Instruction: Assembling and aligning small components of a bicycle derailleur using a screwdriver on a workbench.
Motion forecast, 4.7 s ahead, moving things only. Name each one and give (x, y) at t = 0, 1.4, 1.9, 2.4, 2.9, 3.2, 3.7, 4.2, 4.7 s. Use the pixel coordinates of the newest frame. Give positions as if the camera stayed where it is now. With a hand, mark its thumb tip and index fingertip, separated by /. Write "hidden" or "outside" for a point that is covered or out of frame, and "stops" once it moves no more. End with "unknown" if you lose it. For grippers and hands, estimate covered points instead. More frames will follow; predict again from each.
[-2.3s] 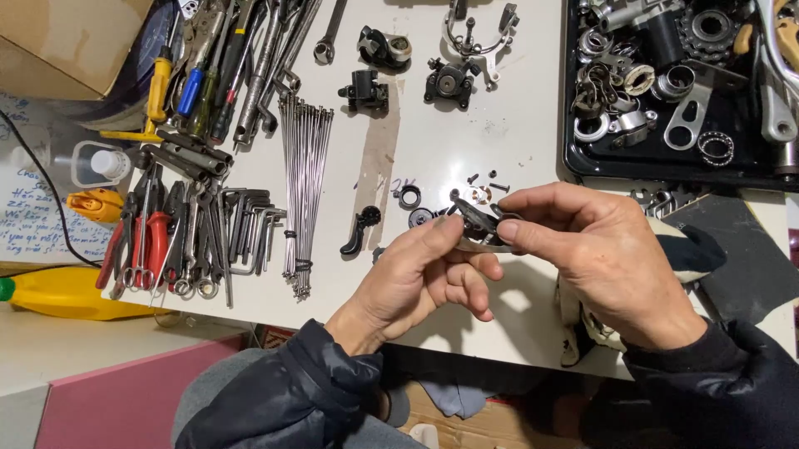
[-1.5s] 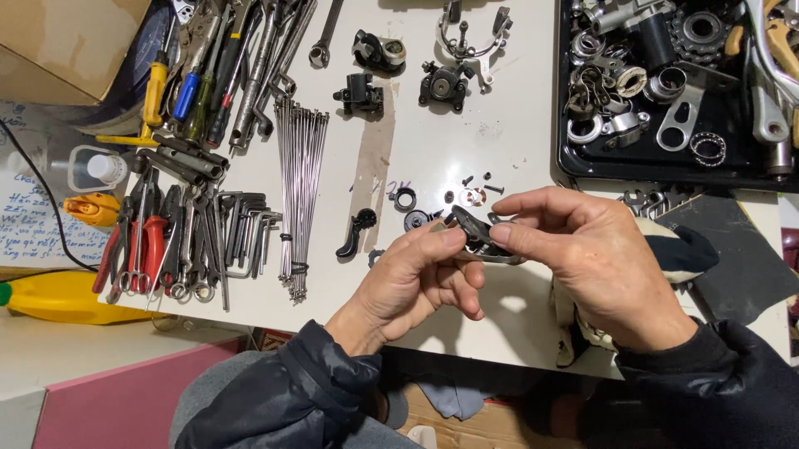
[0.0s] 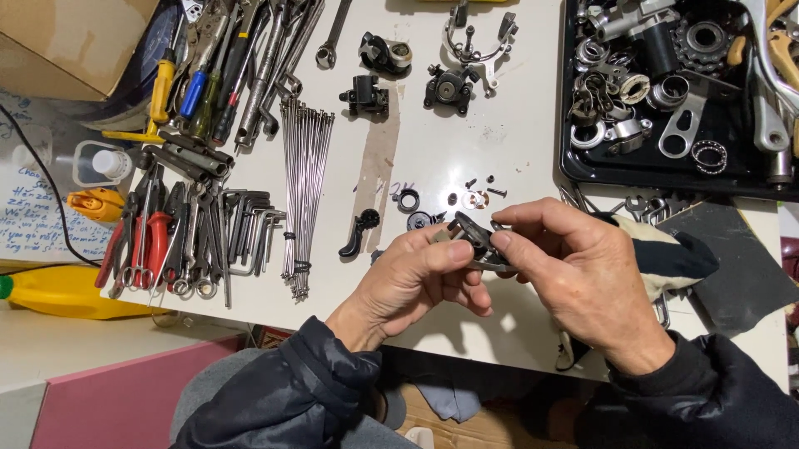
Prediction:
left hand: (471, 250)/(477, 252) (466, 229)/(481, 197) (475, 234)/(485, 202) (478, 236)/(482, 192) (500, 260)/(490, 202) (494, 265)/(493, 197) (483, 249)/(490, 198) (472, 232)/(487, 201) (480, 236)/(486, 200)
right hand: (497, 238)/(492, 224) (505, 234)/(503, 216) (504, 244)/(508, 226) (505, 241)/(511, 224) (505, 248)/(507, 228) (507, 247)/(513, 225) (509, 248)/(507, 221) (513, 239)/(499, 216) (503, 249)/(499, 222)

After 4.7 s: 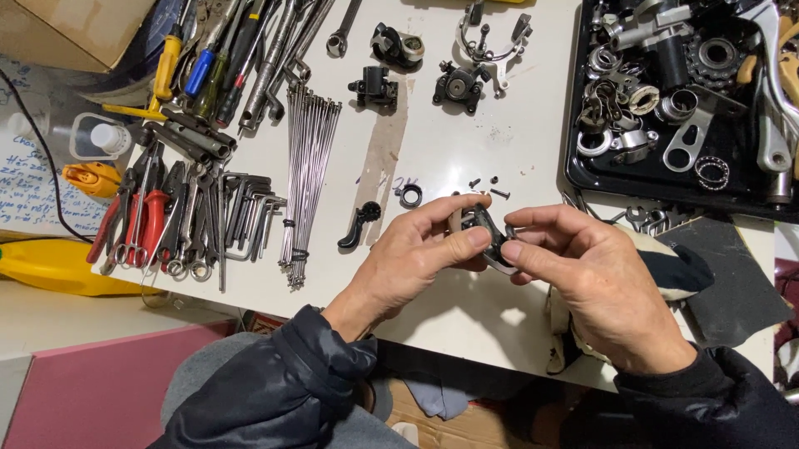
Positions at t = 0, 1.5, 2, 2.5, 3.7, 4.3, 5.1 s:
silver and black bicycle shifter assembly with clamp ring: (484, 237) (485, 247) (487, 238) (486, 237) (494, 241) (495, 243) (454, 218)
left hand: (486, 234)/(492, 200) (482, 262)/(496, 210) (481, 240)/(489, 190) (495, 266)/(495, 181) (503, 271)/(508, 187) (504, 268)/(512, 192) (462, 239)/(456, 167)
right hand: (507, 249)/(504, 222) (513, 257)/(503, 248) (518, 246)/(510, 245) (517, 244)/(510, 247) (512, 252)/(510, 230) (524, 244)/(520, 245) (604, 330)/(617, 236)

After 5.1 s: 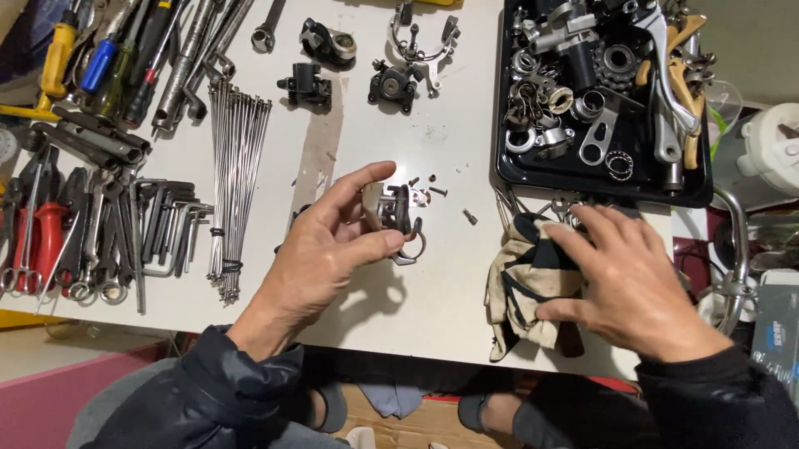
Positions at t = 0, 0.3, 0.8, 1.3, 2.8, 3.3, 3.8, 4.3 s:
silver and black bicycle shifter assembly with clamp ring: (393, 217) (403, 217) (411, 220) (412, 230) (413, 245) (414, 248) (413, 251) (416, 256)
black and cream striped cloth: (537, 281) (548, 283) (730, 184) (623, 199) stops
small screwdriver with translucent handle: hidden (522, 257) (522, 257) (522, 257) (503, 271) (504, 273) stops
left hand: (401, 238)/(393, 165) (412, 240)/(404, 167) (422, 244)/(413, 171) (423, 254)/(420, 185) (416, 271)/(427, 201) (417, 277)/(431, 206) (419, 280)/(433, 213) (420, 285)/(435, 225)
right hand: (541, 314)/(547, 226) (594, 273)/(582, 234) outside (564, 246)/(576, 226) (521, 290)/(498, 269) (525, 289)/(502, 270) (530, 291)/(504, 275) (518, 300)/(506, 278)

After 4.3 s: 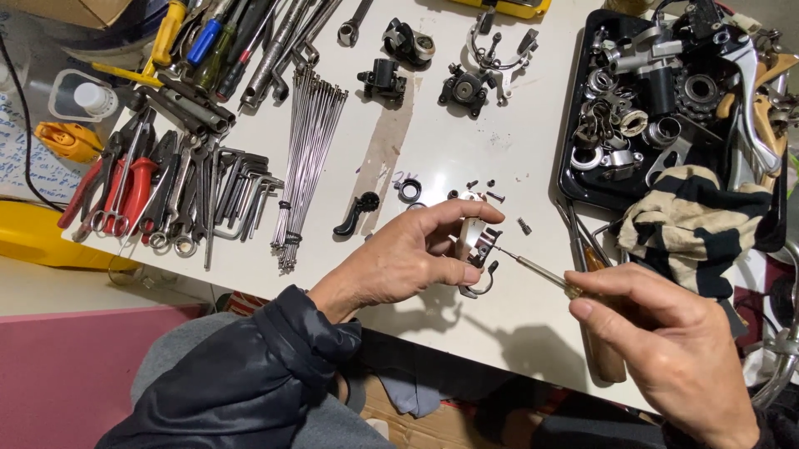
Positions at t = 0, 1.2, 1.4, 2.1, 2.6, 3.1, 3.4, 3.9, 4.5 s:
left hand: (479, 277)/(500, 222) (488, 284)/(509, 228) stops
right hand: (574, 307)/(563, 284) (579, 298)/(566, 302) (574, 310)/(574, 301) (586, 296)/(565, 321) (568, 308)/(571, 286) (565, 319)/(578, 311) (581, 297)/(568, 292) (579, 307)/(577, 306) (574, 302)/(566, 321)

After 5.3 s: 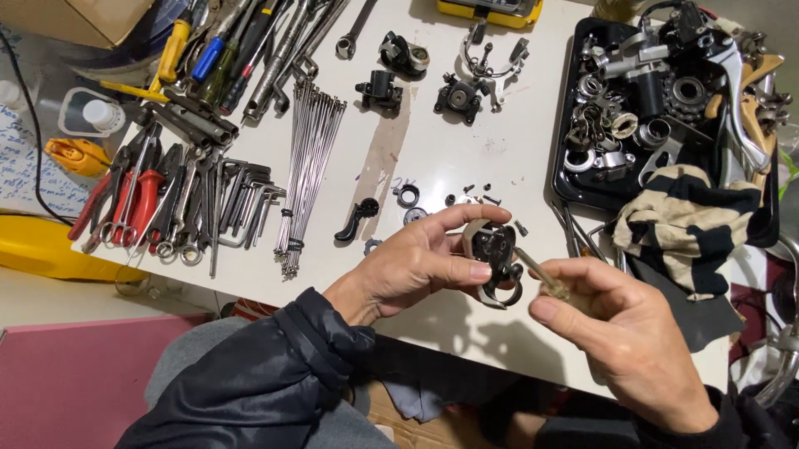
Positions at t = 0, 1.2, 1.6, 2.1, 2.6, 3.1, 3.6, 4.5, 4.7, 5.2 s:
small screwdriver with translucent handle: (551, 283) (561, 287) (561, 291) (564, 287) (570, 300) (563, 297) stops
left hand: (486, 276)/(508, 220) (488, 276)/(503, 202) (489, 276)/(505, 205) (494, 281)/(506, 206) (494, 285)/(510, 210) (493, 285)/(509, 209) (493, 289)/(508, 210) (491, 288)/(507, 205) stops
right hand: (536, 302)/(534, 277) (563, 299)/(556, 283) (565, 298)/(558, 286) (571, 298)/(567, 279) (557, 316)/(578, 320) (561, 310)/(563, 296) (567, 307)/(556, 303) (572, 303)/(566, 324) stops

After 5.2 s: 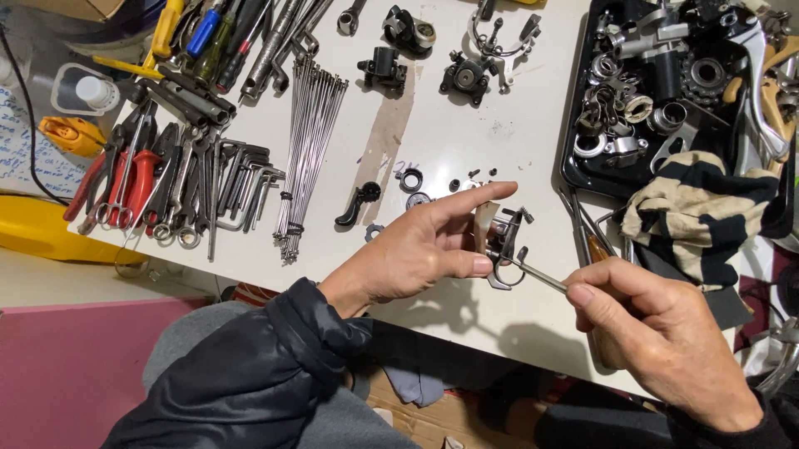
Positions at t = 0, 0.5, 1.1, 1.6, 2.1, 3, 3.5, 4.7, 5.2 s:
silver and black bicycle shifter assembly with clamp ring: (499, 239) (505, 233) (510, 241) (537, 262) (534, 268) (533, 272) (527, 265) stops
small screwdriver with translucent handle: (566, 289) (563, 281) (634, 253) (575, 253) (573, 254) (576, 247) (573, 245) (596, 250) (587, 254)
left hand: (490, 268)/(514, 185) (496, 254)/(512, 171) (497, 257)/(514, 193) (525, 284)/(541, 212) (526, 303)/(541, 219) (525, 298)/(541, 220) (525, 289)/(530, 226) (532, 296)/(540, 230) (531, 301)/(535, 237)
right hand: (576, 292)/(573, 314) (574, 290)/(569, 299) (608, 275)/(606, 238) (552, 275)/(562, 242) (548, 276)/(562, 249) (556, 275)/(559, 235) (548, 265)/(550, 232) (569, 262)/(587, 241) (560, 264)/(582, 249)

